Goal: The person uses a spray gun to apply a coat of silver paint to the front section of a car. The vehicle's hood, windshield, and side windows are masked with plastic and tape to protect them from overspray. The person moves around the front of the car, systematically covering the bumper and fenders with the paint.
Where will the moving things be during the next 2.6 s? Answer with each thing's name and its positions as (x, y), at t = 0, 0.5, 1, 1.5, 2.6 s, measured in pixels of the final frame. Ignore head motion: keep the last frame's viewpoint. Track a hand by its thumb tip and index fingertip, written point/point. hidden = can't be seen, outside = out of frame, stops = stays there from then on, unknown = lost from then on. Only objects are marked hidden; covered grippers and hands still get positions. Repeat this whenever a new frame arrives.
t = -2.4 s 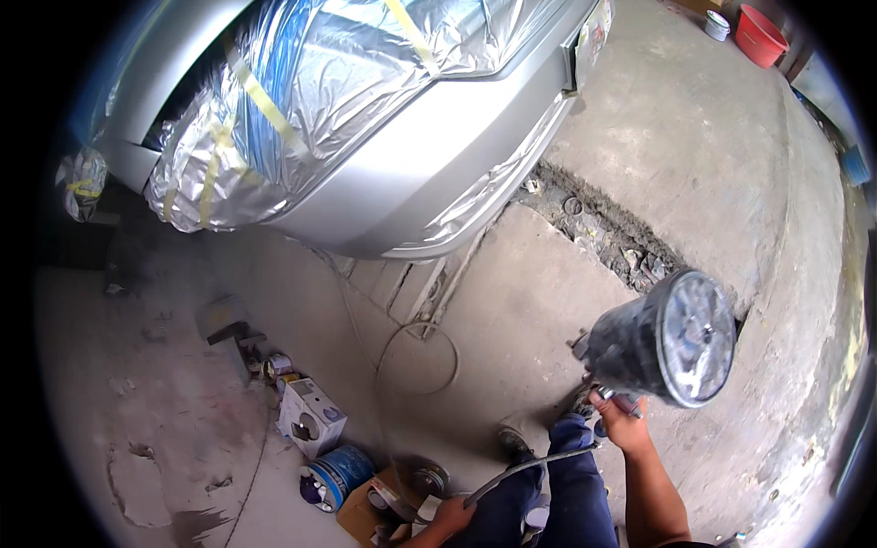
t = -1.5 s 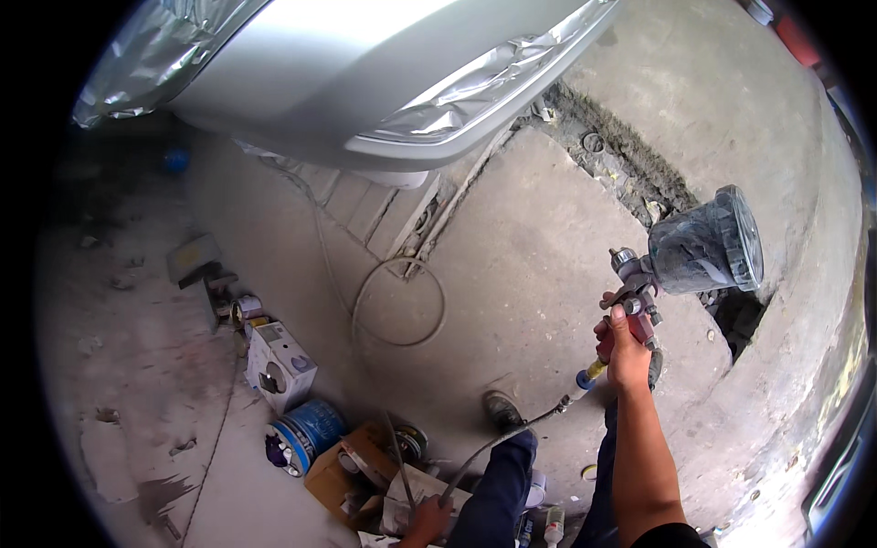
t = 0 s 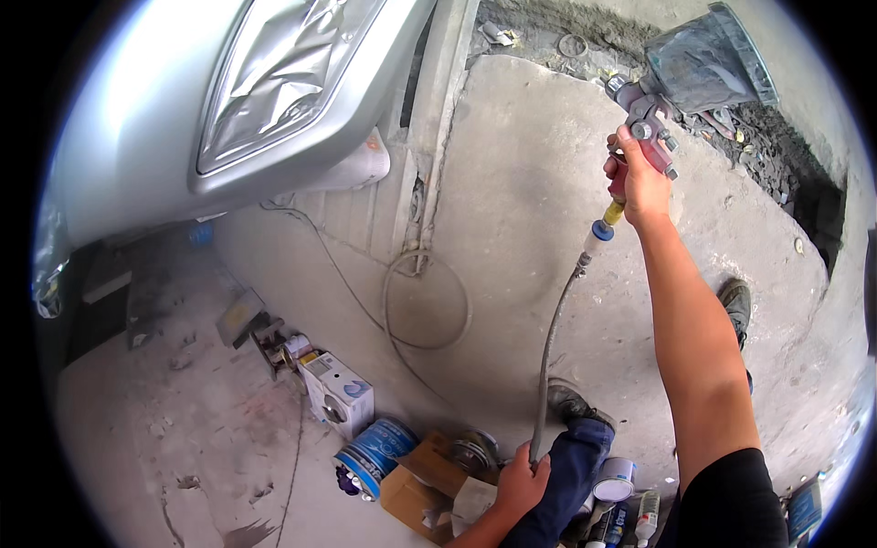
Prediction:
paint spray gun with gray cup: (666, 99) (537, 341) (812, 289) hidden hidden
gray air hose: (539, 425) (478, 493) (523, 517) (598, 470) (810, 234)
left hand: (544, 460)/(532, 449) (479, 503)/(474, 497) (516, 539)/(506, 538) (603, 501)/(579, 508) (828, 227)/(819, 280)
right hand: (618, 138)/(614, 149) (526, 361)/(526, 333) (752, 377)/(744, 359) unknown

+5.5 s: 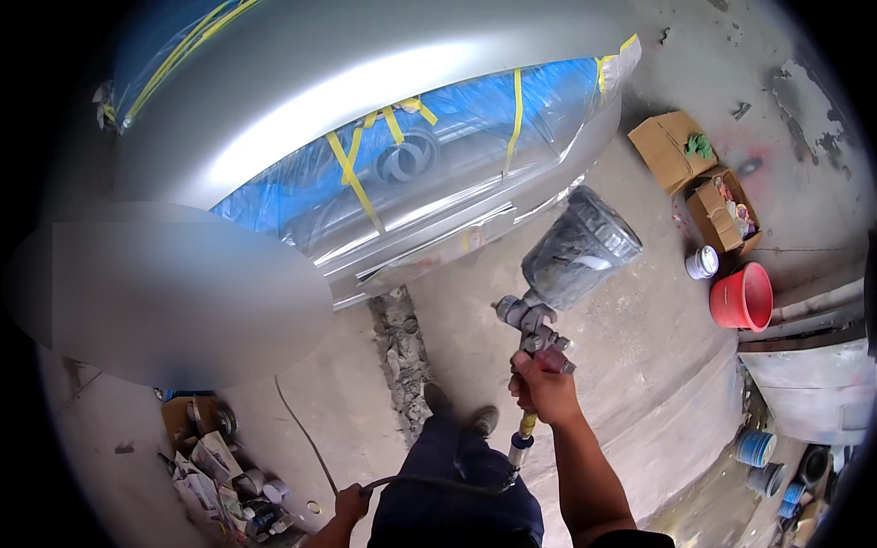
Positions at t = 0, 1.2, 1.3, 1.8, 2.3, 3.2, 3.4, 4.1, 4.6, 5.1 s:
paint spray gun with gray cup: (555, 290) (697, 231) (663, 247) (666, 246) (636, 282) (681, 245) (651, 252) (662, 241) (706, 206) (690, 236)
gray air hose: (336, 490) (387, 439) (393, 450) (471, 471) (539, 497) (568, 444) (568, 439) (580, 423) (593, 406) (587, 412)
left hand: (370, 491)/(360, 497) (432, 425)/(422, 433) (433, 438)/(423, 449) (523, 483)/(519, 497) (602, 528)/(610, 532) (642, 439)/(634, 450) (643, 437)/(635, 450) (659, 425)/(649, 436) (668, 404)/(661, 415) (661, 404)/(653, 415)
right hand: (516, 356)/(517, 368) (657, 255)/(651, 255) (627, 275)/(619, 274) (652, 282)/(646, 286) (622, 318)/(612, 315) (665, 268)/(661, 263) (640, 282)/(636, 276) (651, 266)/(653, 271) (690, 226)/(688, 225) (683, 257)/(682, 259)

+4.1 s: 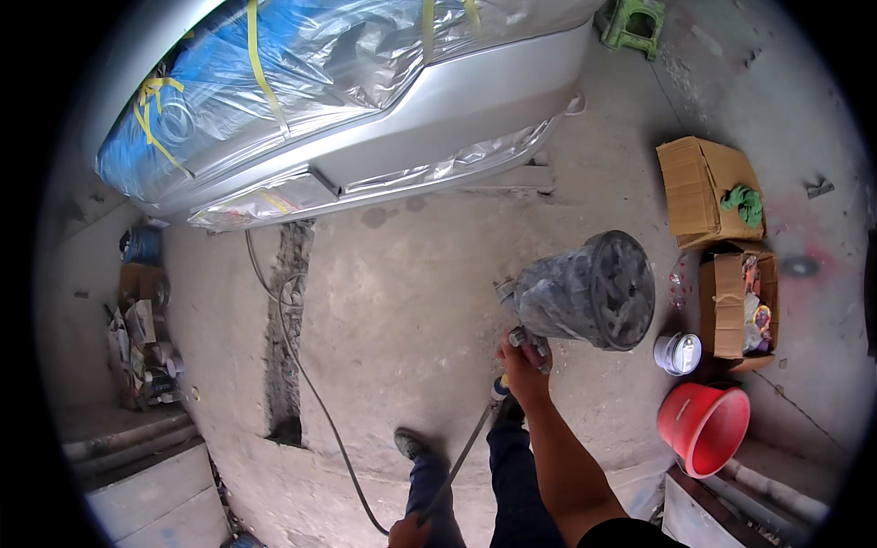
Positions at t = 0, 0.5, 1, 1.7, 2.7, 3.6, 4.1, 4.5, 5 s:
paint spray gun with gray cup: (555, 304) (683, 286) (604, 323) (532, 309) (606, 290) (747, 249) (694, 248) (699, 239) (693, 238)
gray air hose: (345, 455) (363, 449) (342, 450) (334, 451) (321, 457) (414, 446) (439, 455) (451, 445) (435, 431)
left hand: (434, 522)/(422, 523) (462, 510)/(448, 513) (446, 506)/(432, 508) (430, 507)/(419, 508) (416, 512)/(409, 516) (525, 491)/(509, 498) (572, 497)/(555, 502) (573, 495)/(557, 502) (559, 468)/(546, 474)
right hand: (506, 334)/(508, 342) (627, 305)/(628, 301) (557, 354)/(558, 355) (502, 374)/(503, 364) (550, 322)/(546, 322) (713, 256)/(700, 257) (656, 282)/(652, 273) (663, 256)/(653, 256) (656, 250)/(650, 249)

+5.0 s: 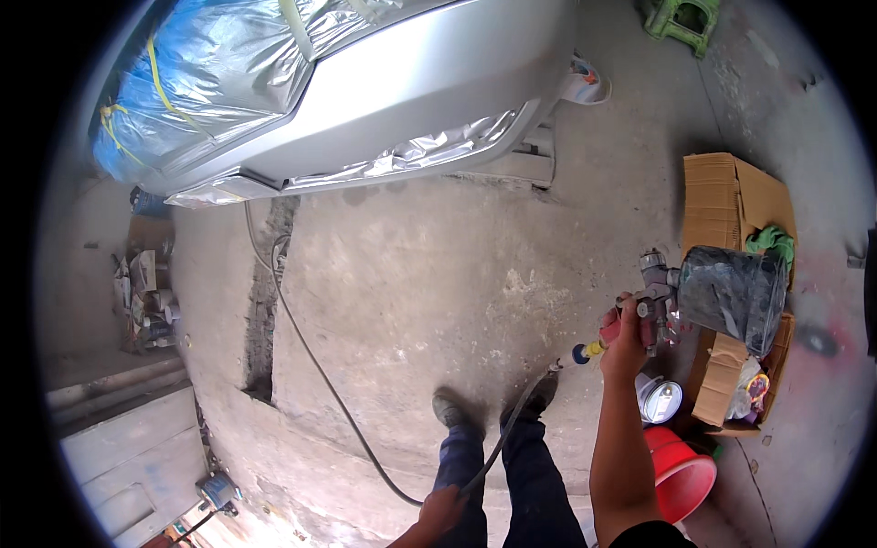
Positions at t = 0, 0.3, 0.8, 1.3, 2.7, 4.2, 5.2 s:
paint spray gun with gray cup: (685, 299) (569, 286) (629, 352) (462, 373) (836, 233) (820, 115) (799, 120)
gray air hose: (356, 429) (361, 435) (351, 434) (309, 442) (419, 546) (538, 442) (556, 379)
left hand: (468, 497)/(455, 498) (462, 495)/(451, 497) (454, 511)/(446, 509) (406, 521)/(398, 517) outside (633, 503)/(610, 518) (659, 461)/(649, 464)
right hand: (630, 302)/(625, 297) (514, 300)/(511, 302) (559, 354)/(553, 341) (405, 399)/(414, 380) (812, 277)/(792, 271) (817, 164)/(801, 164) (801, 165)/(777, 157)

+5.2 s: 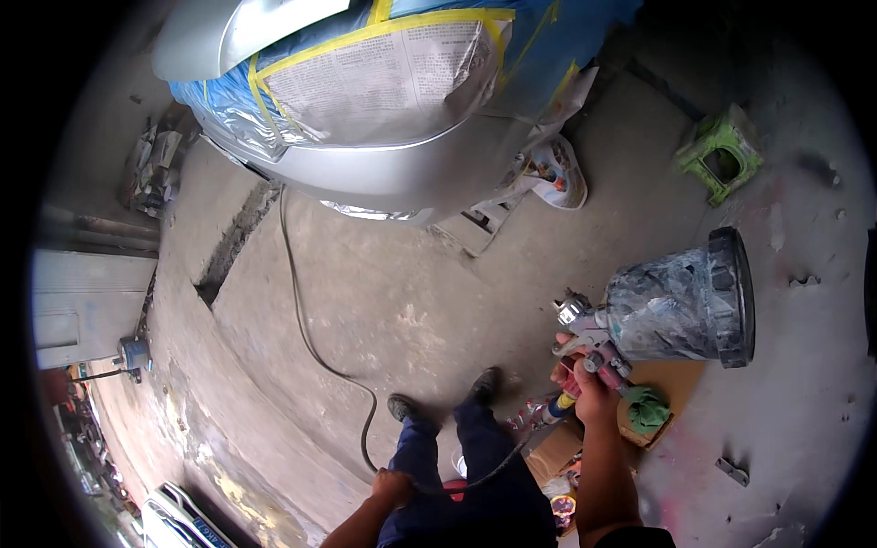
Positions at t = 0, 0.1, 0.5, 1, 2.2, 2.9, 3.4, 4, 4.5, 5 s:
paint spray gun with gray cup: (633, 323) (605, 323) (619, 300) (625, 320) (664, 275) (667, 265) (628, 241) (577, 301) (627, 290) (537, 344)
gray air hose: (370, 392) (375, 389) (386, 383) (413, 353) (422, 341) (416, 336) (422, 335) (389, 340) (364, 359) (327, 370)
left hand: (411, 490)/(406, 488) (413, 489)/(409, 487) (434, 483)/(430, 481) (452, 448)/(447, 448) (435, 469)/(431, 462) unknown
right hand: (580, 361)/(570, 342) (552, 366)/(546, 350) (566, 345)/(558, 334) (572, 356)/(567, 345) (610, 303)/(606, 297) (615, 292)/(611, 284) (598, 284)/(586, 281) (538, 333)/(535, 329) (579, 303)/(578, 297) (488, 351)/(490, 348)

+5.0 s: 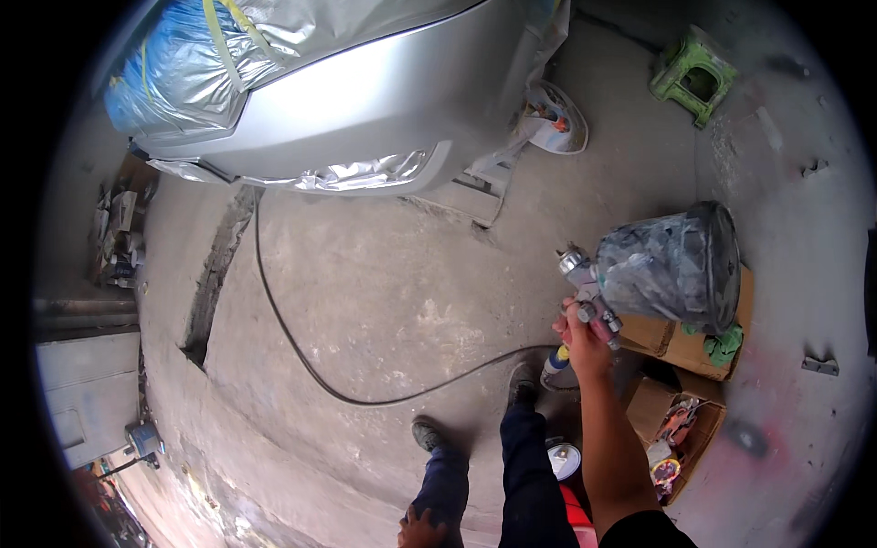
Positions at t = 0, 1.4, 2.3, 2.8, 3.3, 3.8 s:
paint spray gun with gray cup: (628, 279) (521, 363) (447, 345) (448, 366) outside (832, 270)
gray air hose: (354, 401) (316, 397) (294, 390) (263, 398) (305, 433) (413, 408)
right hand: (570, 308)/(568, 305) (509, 352)/(523, 324) (456, 330)/(468, 299) (388, 390)/(393, 357) outside/(528, 468) (778, 317)/(780, 271)

